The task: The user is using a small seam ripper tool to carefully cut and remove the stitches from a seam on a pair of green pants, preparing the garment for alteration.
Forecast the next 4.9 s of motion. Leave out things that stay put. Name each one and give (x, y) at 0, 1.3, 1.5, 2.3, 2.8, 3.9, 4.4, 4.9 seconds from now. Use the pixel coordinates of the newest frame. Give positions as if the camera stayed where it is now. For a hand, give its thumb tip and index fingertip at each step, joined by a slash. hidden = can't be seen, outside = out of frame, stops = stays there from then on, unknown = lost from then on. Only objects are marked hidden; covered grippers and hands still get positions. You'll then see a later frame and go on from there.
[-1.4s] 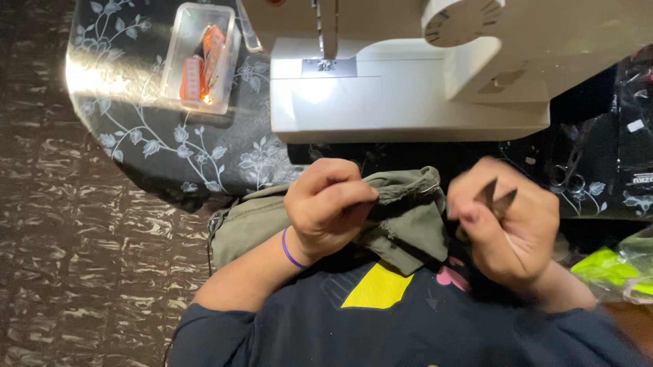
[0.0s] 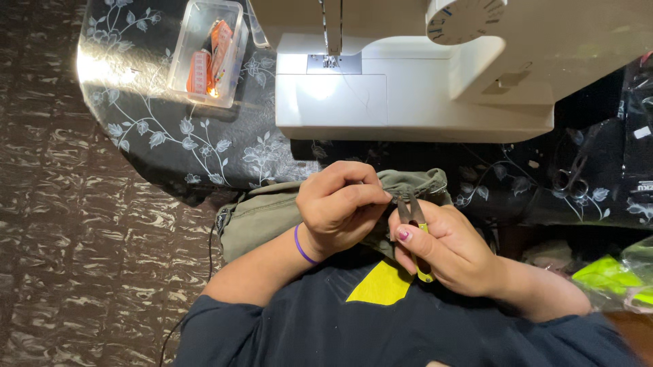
yellow-handled thread snips: (416, 234) (429, 217) (428, 218) (416, 229) (414, 230) (422, 224) (441, 214) (429, 226)
left hand: (384, 183)/(387, 202) (392, 178)/(391, 191) (391, 177)/(390, 188) (369, 180)/(369, 197) (365, 176)/(367, 197) (372, 174)/(371, 187) (378, 178)/(385, 189) (375, 180)/(379, 188)
right hand: (400, 228)/(396, 252) (441, 184)/(423, 245) (437, 186)/(423, 246) (421, 195)/(414, 255) (416, 201)/(410, 258) (426, 192)/(416, 252) (450, 176)/(433, 237) (438, 194)/(426, 254)

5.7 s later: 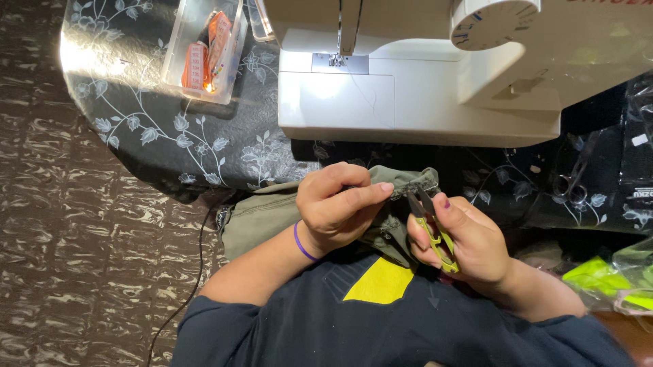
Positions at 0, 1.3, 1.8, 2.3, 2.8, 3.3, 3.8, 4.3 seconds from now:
yellow-handled thread snips: (433, 229) (430, 228) (473, 216) (442, 236) (434, 236) (436, 235) (435, 235) (466, 220)
left hand: (383, 185)/(388, 193) (392, 188)/(400, 180) (387, 195)/(397, 189) (397, 194)/(401, 190) (392, 191)/(394, 200) stops
right hand: (437, 196)/(425, 252) (436, 201)/(427, 255) (486, 191)/(466, 232) (446, 204)/(438, 263) (435, 204)/(431, 260) (438, 205)/(433, 261) (438, 203)/(430, 260) (478, 180)/(453, 242)

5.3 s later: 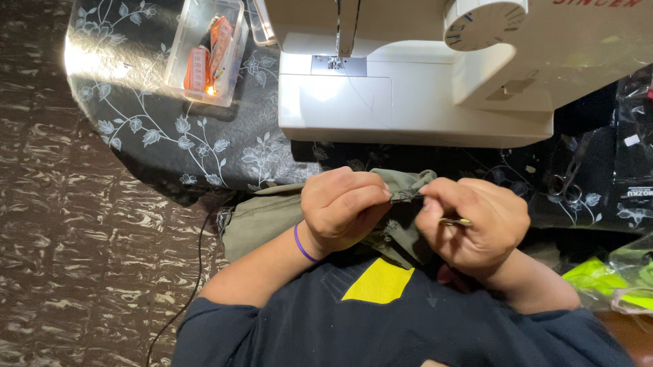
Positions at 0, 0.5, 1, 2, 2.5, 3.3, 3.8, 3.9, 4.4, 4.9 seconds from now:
yellow-handled thread snips: (456, 221) (512, 207) (423, 228) (478, 205) (453, 210) (468, 204) (452, 210) (459, 210) (479, 216) (488, 210)
left hand: (389, 194)/(386, 195) (387, 190)/(385, 192) (388, 190)/(385, 191) (389, 187)/(393, 190) (390, 192)/(396, 186) (396, 186)/(397, 192) (401, 187)/(398, 187) (400, 187)/(397, 187) (399, 185)/(399, 190) (399, 184)/(402, 191)
right hand: (435, 193)/(423, 191) (469, 182)/(464, 169) (411, 199)/(404, 189) (443, 177)/(439, 166) (435, 195)/(420, 185) (442, 178)/(429, 178) (426, 188)/(418, 177) (433, 185)/(421, 178) (447, 199)/(431, 201) (442, 210)/(433, 216)

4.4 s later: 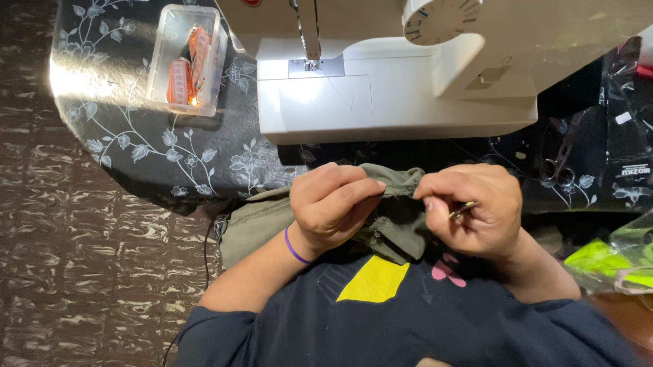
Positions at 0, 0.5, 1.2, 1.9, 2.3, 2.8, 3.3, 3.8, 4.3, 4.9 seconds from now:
olive green pants: (379, 211) (378, 212) (381, 215) (375, 213) (373, 221) (345, 219) (351, 217) (351, 218) (337, 215) (341, 214)
yellow-handled thread snips: (462, 209) (471, 202) (481, 177) (463, 170) hidden hidden hidden hidden hidden hidden
left hand: (380, 183)/(380, 188) (380, 182)/(384, 189) (386, 191)/(391, 196) (376, 195)/(372, 193) (377, 202)/(373, 200) (338, 205)/(336, 205) (349, 203)/(347, 198) (341, 212)/(343, 220) (321, 214)/(304, 207) (332, 208)/(323, 205)
right hand: (429, 194)/(414, 197) (425, 206)/(417, 212) (432, 179)/(428, 181) (458, 179)/(474, 165) (389, 200)/(397, 177) (387, 192)/(385, 190) (391, 193)/(395, 194) (401, 181)/(408, 193) (415, 168)/(419, 181) (420, 169)/(424, 177)

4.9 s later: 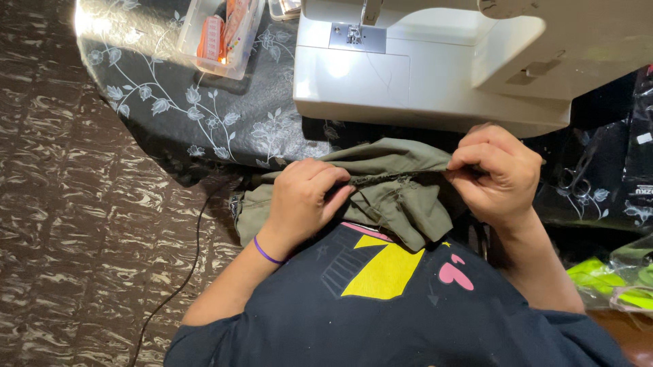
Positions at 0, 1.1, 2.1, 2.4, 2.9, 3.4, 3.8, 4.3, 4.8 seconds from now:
olive green pants: (361, 192) (398, 190) (381, 183) (377, 182) (375, 181) (376, 183) (378, 180) (377, 177) (381, 183)
yellow-handled thread snips: hidden (487, 161) (487, 161) (487, 161) (536, 165) (410, 176) (400, 171) (402, 167) (428, 165)
left hand: (352, 185)/(344, 181) (386, 186)/(388, 187) (377, 155)/(368, 126) (374, 148)/(378, 143) (381, 157)/(373, 129) (384, 161)/(364, 115) (375, 163)/(359, 116) (375, 160)/(364, 116) (380, 161)/(359, 110)
right hand: (447, 156)/(451, 165) (522, 207)/(528, 208) (489, 182)/(484, 191) (489, 167)/(494, 163) (549, 163)/(550, 162) (418, 174)/(392, 204) (404, 167)/(392, 207) (407, 162)/(394, 203) (436, 163)/(415, 198)

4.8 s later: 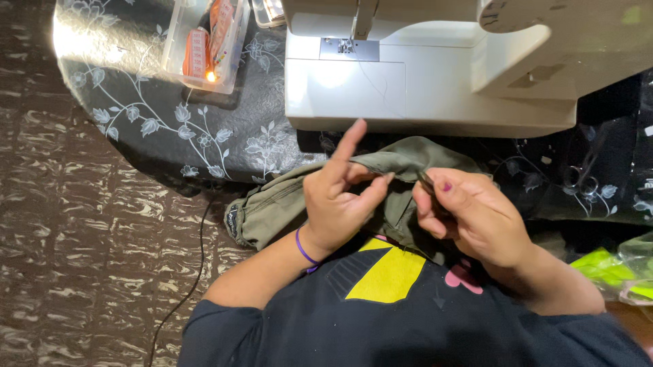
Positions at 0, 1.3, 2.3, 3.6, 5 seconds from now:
yellow-handled thread snips: (431, 188) (414, 189) (446, 190) (411, 191) (418, 187)
left hand: (380, 174)/(354, 124) (382, 172)/(342, 121) (386, 170)/(345, 116) (390, 169)/(351, 121) (400, 172)/(394, 156)
right hand: (439, 180)/(418, 215) (420, 180)/(406, 215) (450, 175)/(427, 205) (417, 183)/(395, 208) (424, 177)/(399, 200)

